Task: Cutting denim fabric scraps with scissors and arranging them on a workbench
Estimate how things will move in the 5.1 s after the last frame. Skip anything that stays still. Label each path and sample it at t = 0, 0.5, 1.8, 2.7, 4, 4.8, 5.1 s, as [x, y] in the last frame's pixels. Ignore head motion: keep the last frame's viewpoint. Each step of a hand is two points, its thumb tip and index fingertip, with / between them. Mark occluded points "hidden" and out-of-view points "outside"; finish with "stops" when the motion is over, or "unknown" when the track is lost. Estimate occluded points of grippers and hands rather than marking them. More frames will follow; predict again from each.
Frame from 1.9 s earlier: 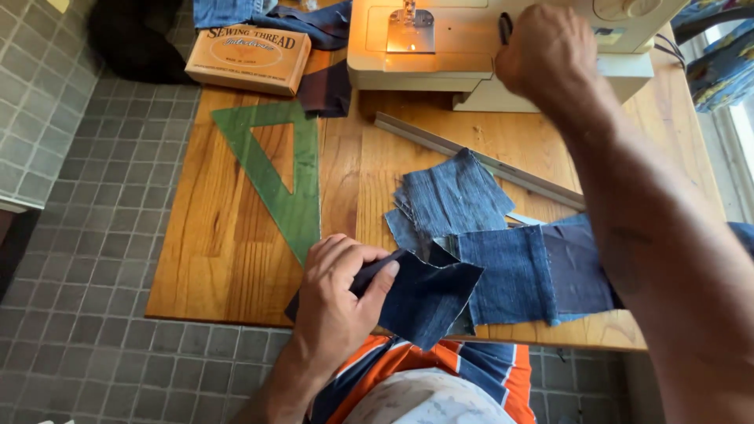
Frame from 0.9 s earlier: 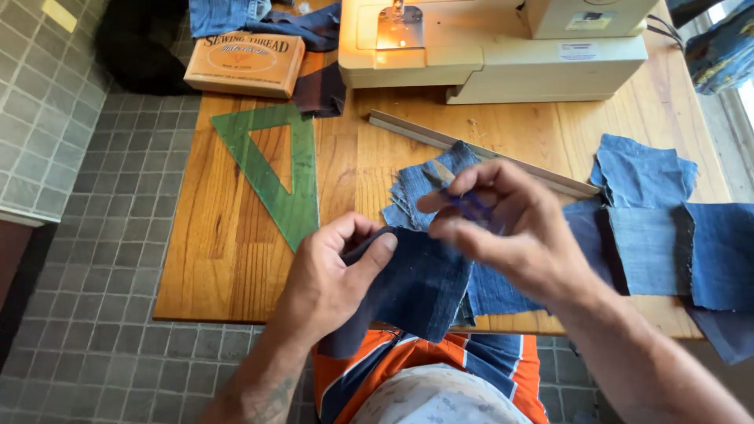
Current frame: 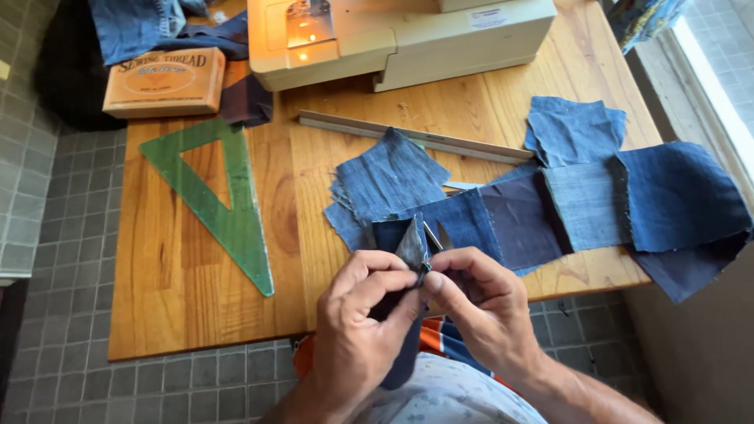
blue-handled thread snips: [437, 241] [488, 260] [441, 284] [468, 244] [441, 265] [439, 265] [447, 267]
patchwork strip of sewn denim squares: [507, 230] [515, 216] [518, 215] [525, 212] [519, 219] stops
left hand: [427, 285]/[417, 281] [429, 263]/[416, 265] [430, 271]/[427, 271] [450, 274]/[437, 274] [428, 266]/[415, 267] stops
right hand: [432, 280]/[428, 275] [490, 279]/[481, 252] [455, 282]/[459, 322] [433, 259]/[437, 272] [445, 285]/[451, 257] [444, 281]/[456, 274] [446, 287]/[456, 262]

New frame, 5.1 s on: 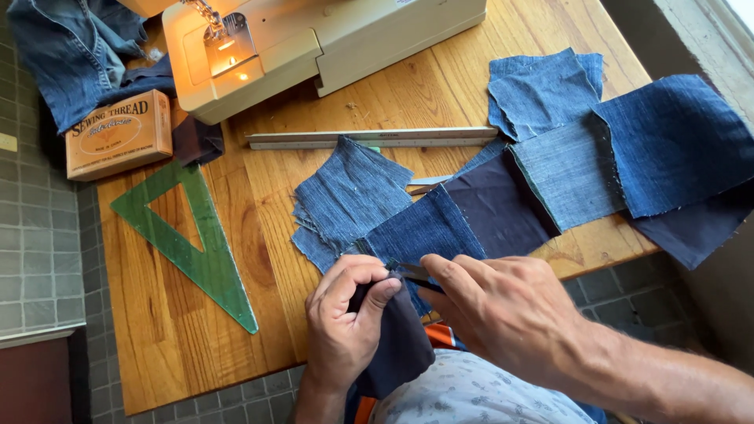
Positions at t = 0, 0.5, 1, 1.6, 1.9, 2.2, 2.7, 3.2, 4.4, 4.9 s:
blue-handled thread snips: [418, 277] [413, 277] [415, 279] [432, 259] [398, 271] [382, 266] [380, 262] [289, 256] [412, 286] [426, 320]
patchwork strip of sewn denim squares: [489, 210] [490, 210] [490, 212] [490, 204] [492, 213] [484, 218] [463, 225] [233, 351] [402, 253] [384, 233]
left hand: [394, 283]/[387, 282] [394, 281]/[387, 282] [395, 280]/[387, 283] [397, 283]/[386, 278] [367, 291]/[368, 282] [335, 302]/[345, 273] [316, 261]/[325, 263] [113, 283]/[107, 296] [381, 343]/[376, 333] [362, 326]/[366, 307]
right hand: [420, 298]/[427, 270] [421, 297]/[430, 282] [421, 297]/[435, 289] [417, 281]/[431, 258] [378, 289]/[381, 281] [365, 288]/[365, 278] [364, 272]/[348, 256] [225, 261]/[254, 242] [392, 301]/[366, 281] [407, 317]/[379, 274]

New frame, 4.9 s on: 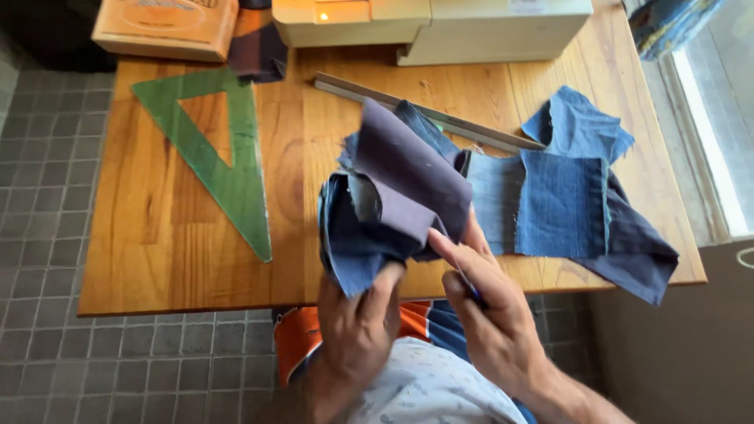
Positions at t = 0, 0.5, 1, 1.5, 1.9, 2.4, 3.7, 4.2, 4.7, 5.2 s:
blue-handled thread snips: [469, 286] [519, 331] [532, 331] [536, 337] [508, 354] [475, 338] [466, 324] stops
patchwork strip of sewn denim squares: [448, 200] [472, 215] [473, 218] [472, 219] [475, 216] [481, 216] [484, 215] [487, 215] stops
left hand: [393, 281]/[401, 265] [468, 305]/[476, 320] [467, 302]/[481, 355] [469, 303]/[485, 312] [453, 303]/[462, 310] [455, 306]/[478, 304] [458, 307]/[479, 290] [464, 309]/[486, 288] [465, 311]/[477, 271] [464, 312]/[478, 270]
right hand: [450, 279]/[433, 235] [499, 332]/[477, 287] [514, 329]/[498, 284] [520, 330]/[506, 284] [520, 361]/[489, 368] [482, 338]/[490, 383] [476, 330]/[480, 369] stops

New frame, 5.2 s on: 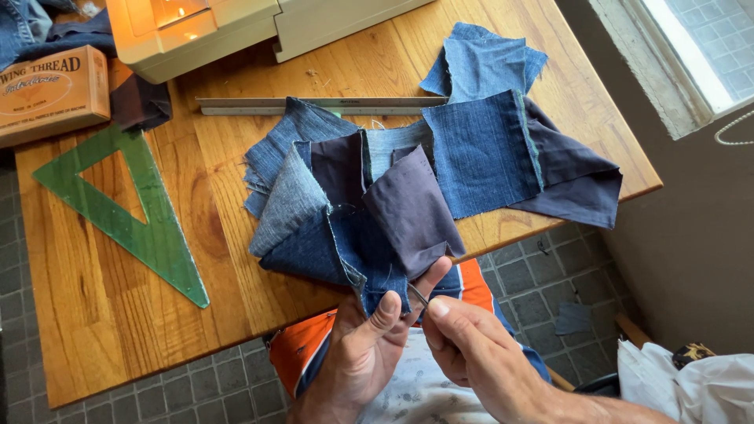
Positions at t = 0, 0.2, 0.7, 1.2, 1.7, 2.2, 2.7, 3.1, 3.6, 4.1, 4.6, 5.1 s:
blue-handled thread snips: [423, 299] [423, 298] [422, 297] [423, 293] [425, 295] [426, 298] [429, 294] [431, 295] [526, 283] [433, 175] [516, 184] [498, 194]
patchwork strip of sewn denim squares: [398, 186] [400, 185] [399, 185] [400, 186] [402, 186] [401, 191] [402, 192] [401, 194] [392, 190] [383, 202] [404, 199] [405, 201]
left hand: [393, 295]/[405, 245] [394, 297]/[411, 250] [392, 298]/[416, 258] [396, 302]/[421, 260] [398, 309]/[422, 267] [398, 328]/[404, 238] [403, 340]/[443, 256] [412, 347]/[447, 311] [405, 337]/[438, 299] [403, 321]/[412, 336] [367, 270]/[420, 287] [347, 276]/[378, 239]
right hand: [434, 301]/[445, 342] [434, 299]/[440, 337] [433, 299]/[442, 340] [434, 294]/[438, 339] [436, 294]/[435, 337] [437, 296]/[427, 336] [437, 293]/[435, 338] [441, 288]/[439, 342] [455, 296]/[509, 303] [391, 220]/[430, 161] [456, 176]/[487, 188] [465, 187]/[482, 188]

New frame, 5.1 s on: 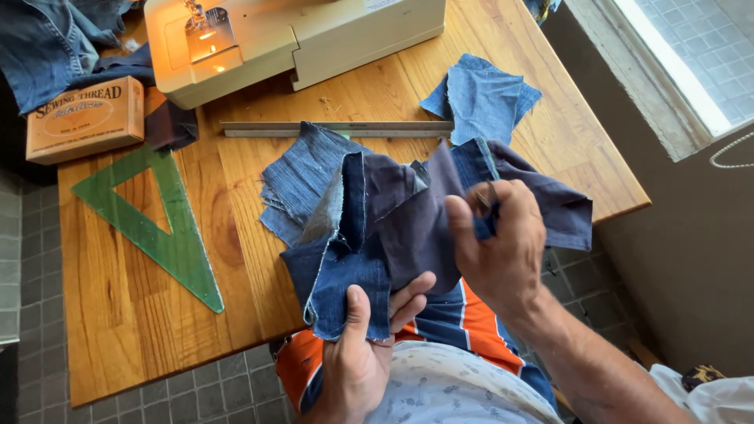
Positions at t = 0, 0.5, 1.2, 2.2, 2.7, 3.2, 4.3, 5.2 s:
blue-handled thread snips: [492, 212] [426, 307] [416, 302] [426, 296] [435, 308] [432, 302] [431, 270] [420, 323]
left hand: [351, 288]/[381, 254] [348, 296]/[414, 279] [350, 307]/[420, 263] [371, 328]/[423, 274] [369, 332]/[411, 281] [371, 333]/[418, 294] [422, 297]/[436, 256] [360, 268]/[396, 231]
right hand: [462, 205]/[477, 207] [430, 303]/[433, 335] [416, 285]/[432, 326] [426, 288]/[438, 333] [437, 289]/[432, 337] [432, 289]/[441, 335] [436, 278]/[435, 302] [411, 334]/[408, 298]

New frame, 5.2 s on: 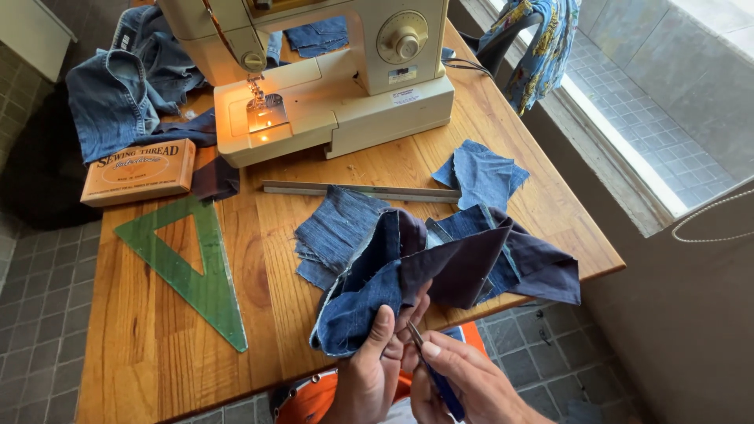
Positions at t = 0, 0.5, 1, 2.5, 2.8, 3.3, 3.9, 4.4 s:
left hand: [386, 310]/[415, 281] [387, 322]/[414, 291] [388, 325]/[401, 293] [390, 331]/[408, 292] [384, 332]/[413, 297] [391, 333]/[408, 287] [392, 332]/[404, 285] [399, 340]/[421, 291]
right hand: [424, 381]/[423, 344] [427, 344]/[424, 383] [426, 340]/[426, 387] [420, 335]/[427, 375] [425, 340]/[425, 383] [425, 342]/[424, 383] [424, 340]/[422, 378] [431, 329]/[422, 370]

